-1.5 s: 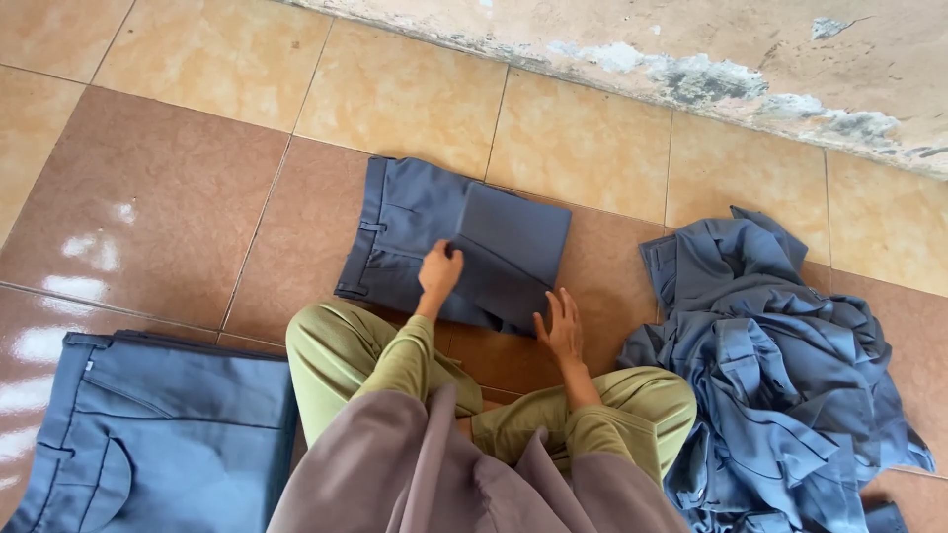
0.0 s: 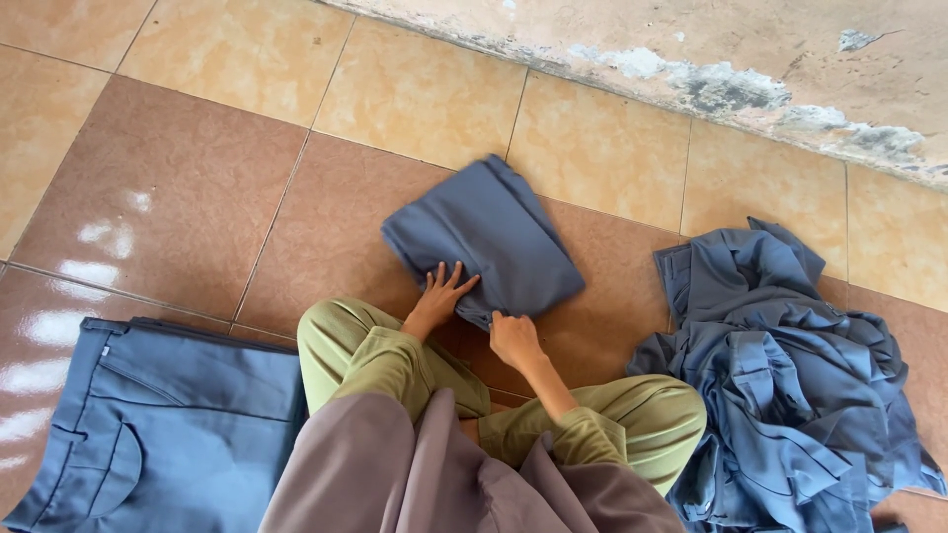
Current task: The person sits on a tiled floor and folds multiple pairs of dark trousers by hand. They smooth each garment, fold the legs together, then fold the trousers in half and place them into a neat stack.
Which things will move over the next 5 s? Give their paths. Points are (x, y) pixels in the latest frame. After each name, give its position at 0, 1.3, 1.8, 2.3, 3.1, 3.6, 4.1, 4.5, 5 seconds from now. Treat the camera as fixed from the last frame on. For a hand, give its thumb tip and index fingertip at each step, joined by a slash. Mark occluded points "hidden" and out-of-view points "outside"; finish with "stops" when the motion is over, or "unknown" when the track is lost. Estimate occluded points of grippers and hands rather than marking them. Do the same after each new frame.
blue-gray trousers: (483, 241) (508, 250) (510, 251) (509, 250) (506, 256) (506, 256) (505, 260) (516, 264) (518, 268)
left hand: (449, 301)/(479, 275) (433, 267)/(424, 261) (442, 283)/(427, 271) (448, 279)/(428, 266) (444, 285)/(429, 294) (439, 288)/(426, 296) (441, 289)/(423, 287) (459, 294)/(444, 292) (469, 263)/(453, 249)
right hand: (492, 326)/(495, 325) (544, 325)/(553, 320) (542, 318)/(552, 316) (541, 312)/(545, 299) (536, 320)/(539, 311) (542, 314)/(552, 311) (542, 321)/(556, 321) (560, 325)/(570, 324) (557, 291)/(570, 295)

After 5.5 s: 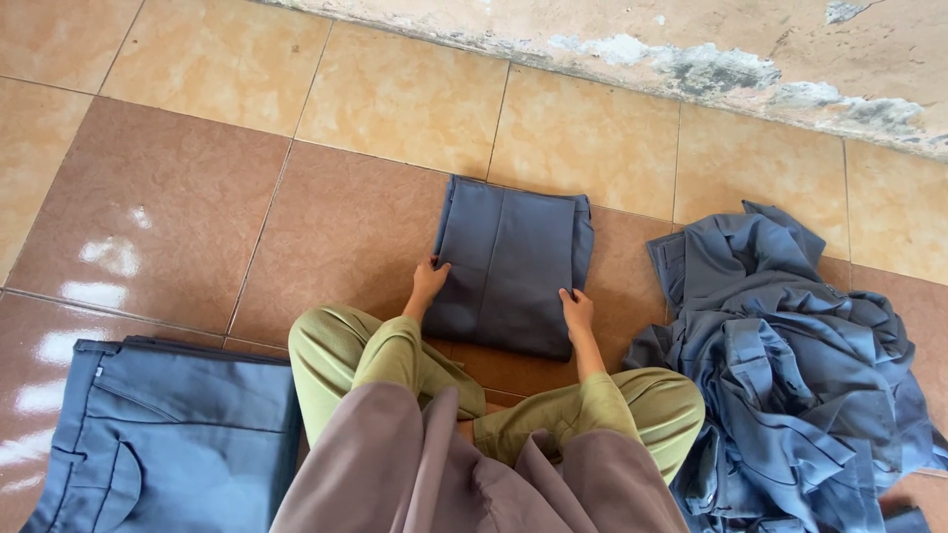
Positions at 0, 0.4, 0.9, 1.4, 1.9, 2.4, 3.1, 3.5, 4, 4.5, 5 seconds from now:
blue-gray trousers: (510, 266) (509, 266) (512, 265) (577, 235) (529, 259) (532, 259) (506, 259) stops
left hand: (450, 262)/(439, 256) (455, 310)/(436, 295) (494, 354)/(496, 290) (573, 339)/(573, 306) (537, 331)/(543, 338) (466, 285)/(446, 280) (441, 297)/(428, 290) (432, 273)/(426, 273) (431, 279)/(429, 277) (440, 291)/(436, 296) (449, 290)/(430, 284)
right hand: (560, 286)/(566, 288) (559, 307)/(585, 306) (556, 303)/(578, 284) (496, 271)/(501, 257) (460, 323)/(464, 304) (592, 312)/(611, 305) (553, 307)/(573, 299) (577, 306)/(582, 303) (573, 304)/(576, 308) (563, 323)/(577, 319) (563, 316)/(580, 310)

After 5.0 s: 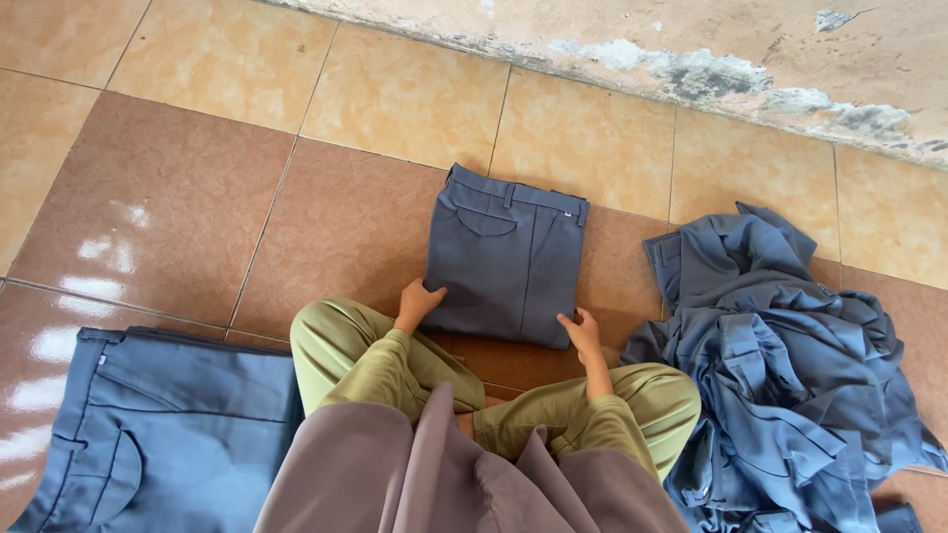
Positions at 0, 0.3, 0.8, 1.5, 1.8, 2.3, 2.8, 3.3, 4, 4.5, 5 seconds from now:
blue-gray trousers: (505, 259) (512, 270) (509, 271) (512, 278) (519, 279) (511, 281) (373, 318) (198, 448) (168, 469) (191, 442) (172, 460)
left hand: (446, 289)/(427, 284) (451, 299)/(434, 291) (439, 251)/(429, 253) (464, 262)/(448, 262) (471, 236)/(456, 250) (418, 239)/(425, 247) (227, 345)/(264, 330) outside outside (115, 517)/(126, 514) (137, 522)/(152, 522)
right hand: (559, 316)/(576, 310) (559, 339)/(580, 327) (572, 299)/(579, 292) (548, 290)/(563, 291) (560, 273)/(576, 279) (589, 270)/(596, 259) (456, 270)/(462, 249) (245, 347)/(252, 319) (255, 389)/(267, 371) (259, 360)/(274, 347) (226, 403)/(214, 371)

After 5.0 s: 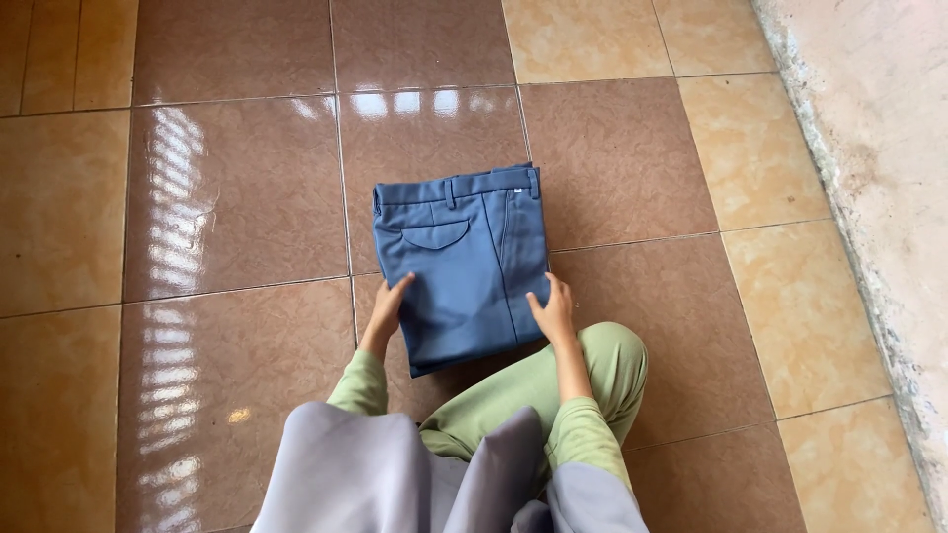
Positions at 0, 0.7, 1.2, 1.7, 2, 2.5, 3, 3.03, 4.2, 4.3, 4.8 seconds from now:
left hand: (419, 268)/(405, 269) (432, 324)/(388, 276) (480, 286)/(455, 255) (483, 287)/(457, 256) (512, 285)/(490, 244) (635, 322)/(627, 269) (768, 468)/(783, 412) (775, 482)/(793, 426) outside outside outside
right hand: (529, 294)/(546, 272) (498, 314)/(509, 271) (487, 293)/(493, 262) (489, 293)/(496, 263) (513, 285)/(523, 254) (658, 337)/(686, 313) (799, 519)/(846, 518) outside outside outside outside

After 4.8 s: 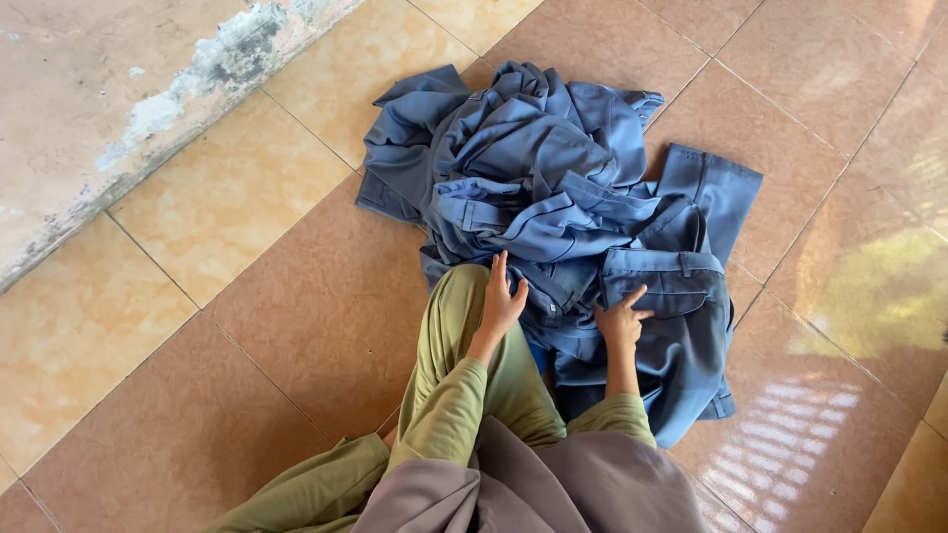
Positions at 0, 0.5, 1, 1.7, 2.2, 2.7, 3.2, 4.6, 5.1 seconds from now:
blue-gray trousers: (670, 333) (647, 295) (526, 269) (539, 261) (542, 262) (447, 253) (200, 354) (253, 371) (265, 370)
left hand: (526, 281)/(504, 250) (525, 273)/(520, 257) (489, 287)/(484, 248) (547, 264)/(531, 278) (520, 250)/(476, 225) (396, 273)/(359, 242) (213, 380)/(146, 384) (356, 363)/(335, 357) (273, 374)/(282, 378)
right hand: (596, 308)/(645, 286) (610, 243)/(614, 237) (472, 287)/(461, 267) (566, 287)/(573, 262) (567, 298)/(573, 272) (519, 273)/(522, 245) (343, 294)/(334, 265) (270, 383)/(268, 354) (331, 386)/(323, 380)

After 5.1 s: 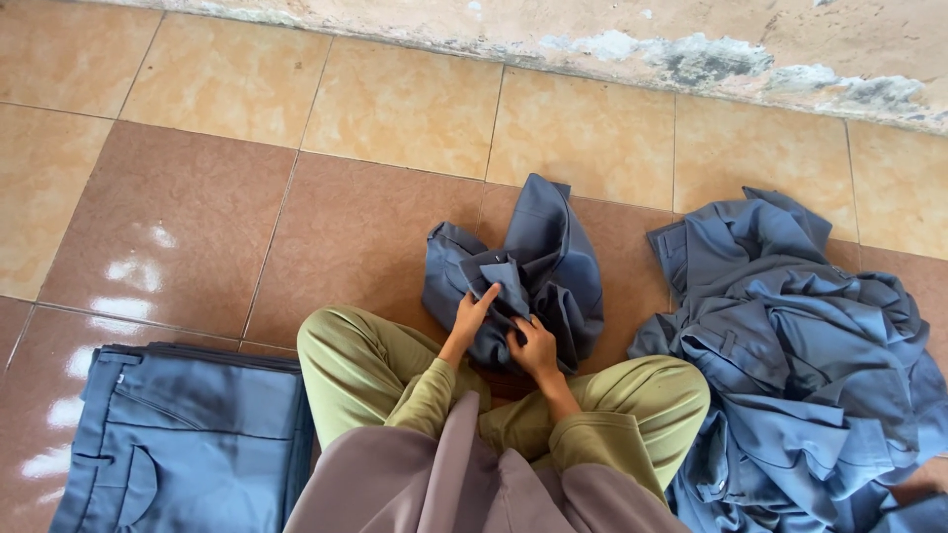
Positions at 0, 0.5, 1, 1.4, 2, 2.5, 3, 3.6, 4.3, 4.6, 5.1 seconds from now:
blue-gray trousers: (518, 281) (516, 285) (523, 282) (524, 283) (516, 283) (520, 281) (522, 281) (525, 279) (524, 279) (503, 278) (479, 266)
left hand: (503, 283)/(487, 285) (502, 285)/(492, 295) (425, 273)/(418, 282) (421, 275)/(419, 286) (428, 270)/(431, 286) (412, 283)/(431, 284) (410, 284)/(428, 282) (492, 272)/(507, 268) (456, 264)/(454, 276) (417, 253)/(430, 255) (368, 239)/(389, 229)
right hand: (508, 329)/(509, 319) (537, 298)/(545, 321) (610, 272)/(610, 269) (615, 264)/(612, 253) (595, 271)/(602, 265) (621, 267)/(599, 269) (625, 267)/(596, 264) (492, 275)/(495, 253) (494, 313)/(489, 290) (506, 324)/(506, 312) (561, 312)/(569, 294)

